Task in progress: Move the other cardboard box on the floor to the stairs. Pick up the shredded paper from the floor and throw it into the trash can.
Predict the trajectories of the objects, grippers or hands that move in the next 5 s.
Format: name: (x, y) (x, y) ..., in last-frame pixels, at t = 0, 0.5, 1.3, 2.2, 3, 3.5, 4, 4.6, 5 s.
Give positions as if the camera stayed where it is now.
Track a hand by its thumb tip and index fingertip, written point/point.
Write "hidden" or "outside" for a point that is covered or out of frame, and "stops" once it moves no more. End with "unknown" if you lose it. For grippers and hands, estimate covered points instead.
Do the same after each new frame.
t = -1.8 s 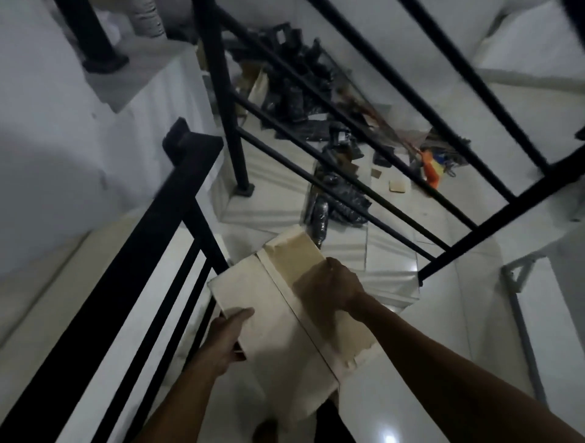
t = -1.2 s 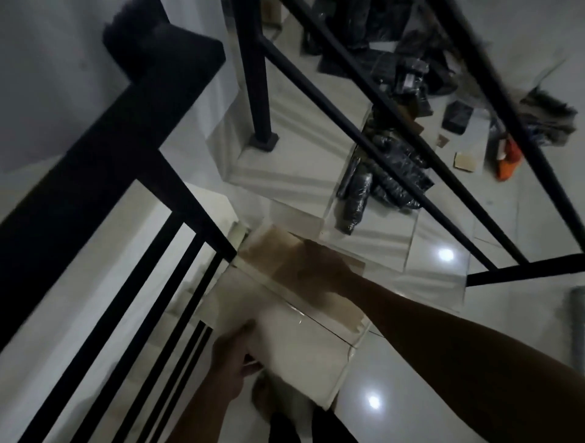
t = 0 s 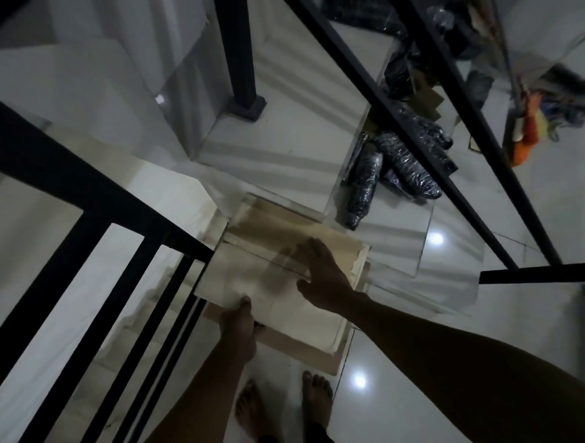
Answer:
cardboard box: (283, 272) (312, 287) (312, 287) hidden hidden hidden hidden hidden hidden
left hand: (250, 297)/(246, 298) (332, 291)/(310, 273) unknown
right hand: (301, 280)/(297, 242) (380, 322)/(385, 275) unknown

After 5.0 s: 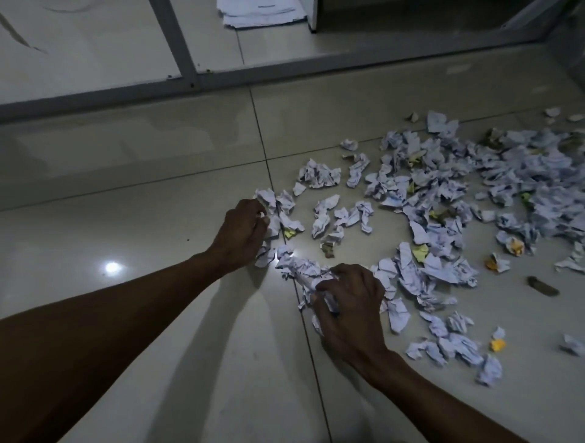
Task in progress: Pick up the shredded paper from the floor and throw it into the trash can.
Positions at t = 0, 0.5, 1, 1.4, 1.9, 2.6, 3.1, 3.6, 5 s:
white pen: hidden hidden (346, 243) (364, 251) (386, 261) (397, 250) (403, 211) hidden hidden
small heap of paper scraps: (306, 274) (306, 278) (317, 295) (313, 292) (313, 292) (313, 292) (313, 292) (313, 292) hidden
left hand: (266, 216)/(261, 220) (295, 241)/(289, 242) (310, 257)/(307, 240) (278, 211)/(264, 191) (322, 226)/(311, 200) (365, 216)/(365, 211) (394, 173)/(388, 178) unknown
right hand: (317, 295)/(317, 291) (314, 294)/(314, 288) (348, 254)/(350, 252) (357, 279)/(374, 241) (343, 298)/(360, 260) (401, 264)/(415, 236) (402, 236)/(409, 212) unknown

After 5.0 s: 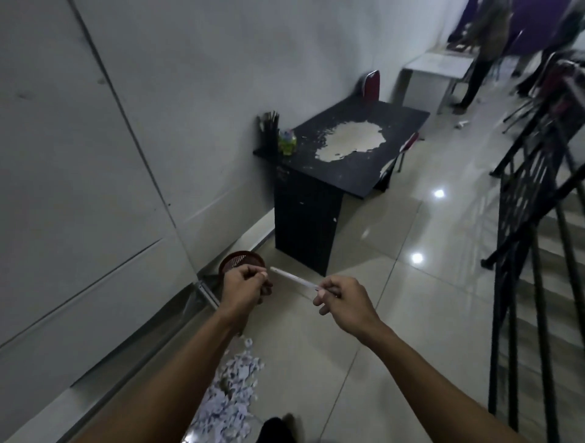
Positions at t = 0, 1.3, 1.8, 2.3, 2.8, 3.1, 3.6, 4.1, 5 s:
white pen: (297, 279) (283, 103) (276, 120) hidden hidden hidden hidden hidden hidden
left hand: (263, 275)/(268, 273) (269, 110)/(271, 109) (255, 112)/(256, 113) (254, 116)/(255, 116) (226, 145)/(227, 147) (210, 179)/(211, 180) (197, 247)/(200, 242) (238, 322)/(239, 320) (251, 420)/(248, 422)
right hand: (323, 291)/(317, 292) (288, 97)/(285, 98) (281, 116)/(275, 118) (273, 116)/(269, 111) (244, 148)/(242, 147) (229, 181)/(225, 178) (226, 235)/(221, 234) (254, 292)/(244, 292) (266, 374)/(250, 366)

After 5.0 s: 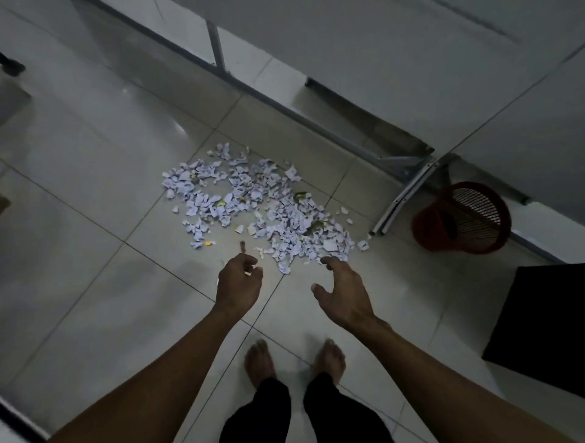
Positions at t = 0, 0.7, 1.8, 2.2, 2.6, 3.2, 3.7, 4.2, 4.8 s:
large bunch of shredded paper: (300, 230) (300, 230) (308, 229) (307, 231) (309, 234) stops
left hand: (259, 267)/(257, 262) (240, 280)/(220, 266) (288, 244)/(283, 226) (299, 228)/(293, 206) (314, 224)/(312, 211) (312, 234)/(314, 237) (308, 230)/(306, 224) (302, 237)/(307, 228) (307, 232)/(302, 220)
right hand: (313, 281)/(322, 255) (263, 280)/(271, 263) (316, 251)/(339, 237) (316, 252)/(340, 229) (302, 257)/(328, 230) (299, 254)/(319, 226) (299, 252)/(315, 228) stops

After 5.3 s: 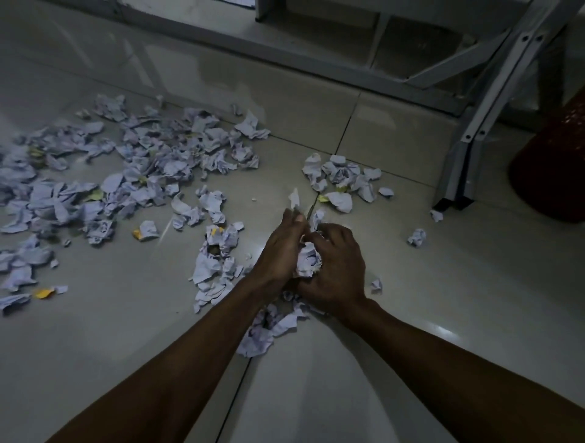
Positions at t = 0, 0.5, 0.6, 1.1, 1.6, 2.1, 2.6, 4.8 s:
large bunch of shredded paper: (308, 258) (298, 263) (307, 264) (398, 266) (358, 287) (347, 287) (349, 289) outside
left hand: (300, 213)/(293, 208) (253, 217)/(256, 206) (236, 215)/(227, 198) (263, 287)/(259, 244) (319, 341)/(279, 254) (332, 306)/(312, 238) (336, 298)/(316, 289) outside
right hand: (286, 264)/(302, 240) (286, 265)/(304, 265) (293, 262)/(316, 269) (374, 266)/(391, 275) (345, 289)/(364, 287) (342, 293)/(363, 291) (344, 290)/(361, 286) outside

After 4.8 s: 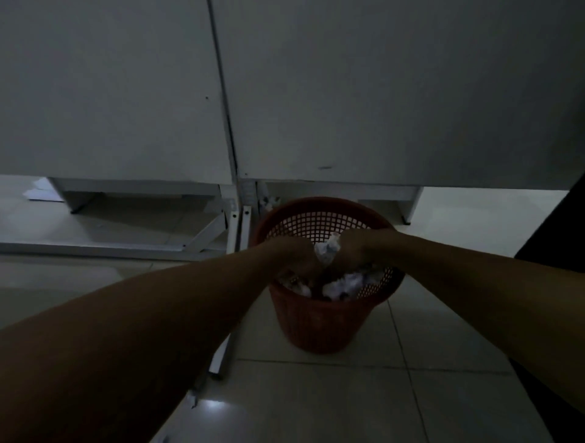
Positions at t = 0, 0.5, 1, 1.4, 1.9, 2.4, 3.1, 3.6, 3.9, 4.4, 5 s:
large bunch of shredded paper: (329, 260) (323, 292) (323, 292) (323, 292) hidden hidden hidden hidden hidden hidden hidden
small handful of paper scraps: (108, 377) (108, 377) (108, 377) (108, 377) (108, 377) (108, 377) (97, 390) (93, 401) (100, 409) (114, 417) (179, 394)

